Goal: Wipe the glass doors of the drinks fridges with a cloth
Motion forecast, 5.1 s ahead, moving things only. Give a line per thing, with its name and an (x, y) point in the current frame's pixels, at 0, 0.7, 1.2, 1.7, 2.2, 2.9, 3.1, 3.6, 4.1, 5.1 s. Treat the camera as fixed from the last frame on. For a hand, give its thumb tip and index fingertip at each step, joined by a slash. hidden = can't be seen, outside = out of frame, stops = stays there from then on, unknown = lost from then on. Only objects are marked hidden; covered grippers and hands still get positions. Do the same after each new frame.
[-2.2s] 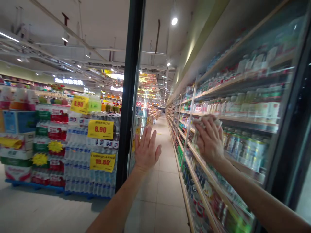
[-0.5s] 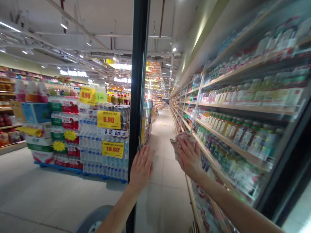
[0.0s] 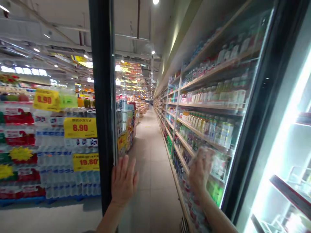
grey-white cleaning cloth: (205, 159) (214, 157) (235, 151) (207, 150) (182, 157) (211, 142) (203, 141) (229, 137) (196, 139) (171, 114)
left hand: (135, 170)/(135, 161) (138, 166)/(135, 157) (137, 165)/(135, 156) (136, 165)/(134, 156) (137, 165)/(134, 156) (153, 151)/(152, 140) (153, 150)/(152, 139) (153, 150)/(151, 139) (153, 151)/(151, 140) (146, 153)/(145, 140)
right hand: (192, 164)/(196, 152) (206, 161)/(210, 150) (224, 154)/(234, 143) (199, 158)/(201, 146) (184, 163)/(182, 151) (201, 150)/(205, 138) (198, 148)/(198, 136) (213, 144)/(220, 132) (188, 149)/(190, 137) (165, 132)/(159, 121)

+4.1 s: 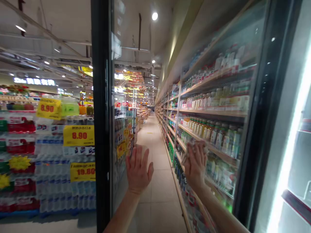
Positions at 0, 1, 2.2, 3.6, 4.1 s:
grey-white cleaning cloth: (196, 150) (169, 122) (182, 55) hidden (179, 66)
left hand: (150, 162)/(148, 150) (142, 164)/(141, 151) (137, 103)/(129, 84) (155, 79)/(149, 61) (182, 73)/(181, 56)
right hand: (188, 160)/(189, 147) (163, 141)/(156, 130) (169, 70)/(165, 51) unknown

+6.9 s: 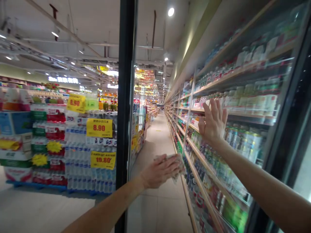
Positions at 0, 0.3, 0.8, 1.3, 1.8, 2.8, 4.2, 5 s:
grey-white cleaning cloth: (171, 164) (165, 131) (177, 144) (169, 109) (185, 130) (169, 110) (181, 137) (174, 136)
left hand: (170, 162)/(180, 155) (167, 148)/(173, 137) (179, 147)/(186, 139) (176, 129)/(180, 117) (185, 138)/(193, 129) (176, 128)/(179, 116) (177, 139)/(183, 131) (175, 142)/(180, 133)
right hand: (200, 117)/(204, 101) (199, 118)/(202, 104) (201, 124)/(201, 109) (204, 130)/(205, 117) (207, 130)/(206, 116) (207, 130)/(206, 117) (204, 129)/(203, 117) (204, 129)/(203, 117)

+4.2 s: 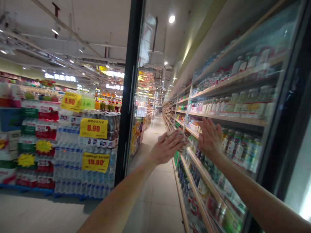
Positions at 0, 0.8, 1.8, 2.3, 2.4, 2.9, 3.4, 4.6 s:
grey-white cleaning cloth: (176, 140) (169, 140) (169, 142) (176, 139) (163, 117) (181, 148) (183, 137) (162, 122)
left hand: (172, 143)/(179, 134) (170, 146)/(175, 136) (169, 149)/(175, 139) (175, 147)/(183, 140) (172, 137)/(176, 127) (178, 151)/(187, 144) (182, 142)/(189, 133) (170, 137)/(173, 126)

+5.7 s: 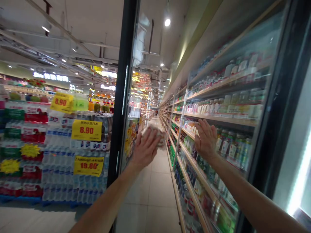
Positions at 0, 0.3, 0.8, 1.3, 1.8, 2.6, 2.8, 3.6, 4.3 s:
grey-white cleaning cloth: (153, 137) (164, 146) (166, 120) (186, 128) (213, 127) (187, 144) (229, 139) (234, 154) (205, 154)
left hand: (158, 149)/(162, 138) (163, 151)/(168, 141) (169, 135)/(174, 124) (180, 136)/(188, 122) (170, 132)/(174, 118) (171, 137)/(172, 123) (169, 143)/(171, 130) stops
right hand: (196, 134)/(195, 123) (196, 134)/(195, 123) (197, 135)/(196, 122) (193, 139)/(193, 127) (212, 137)/(212, 127) (190, 150)/(188, 140) (209, 148)/(213, 136) (216, 157)/(222, 146) (198, 162)/(198, 151)

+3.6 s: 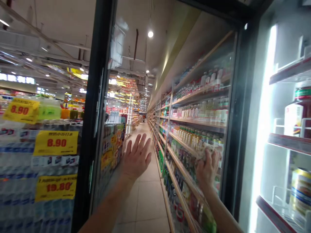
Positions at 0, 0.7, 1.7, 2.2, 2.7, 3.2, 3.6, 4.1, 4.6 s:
grey-white cleaning cloth: (209, 156) (185, 159) (178, 136) (203, 120) (200, 119) (186, 127) (194, 121) (166, 120) (195, 120)
left hand: (149, 152)/(151, 139) (150, 153)/(151, 139) (150, 153)/(151, 139) (150, 153)/(151, 139) (151, 153)/(151, 139) (150, 151)/(151, 138) (147, 132)/(147, 116) (146, 132)/(146, 117) (145, 132)/(145, 118)
right hand: (195, 161)/(199, 150) (180, 168)/(179, 157) (178, 143)/(176, 132) (192, 128)/(192, 117) (195, 126)/(196, 114) (180, 135)/(179, 124) (182, 129)/(184, 117) (167, 126)/(164, 115) (181, 130)/(181, 118)

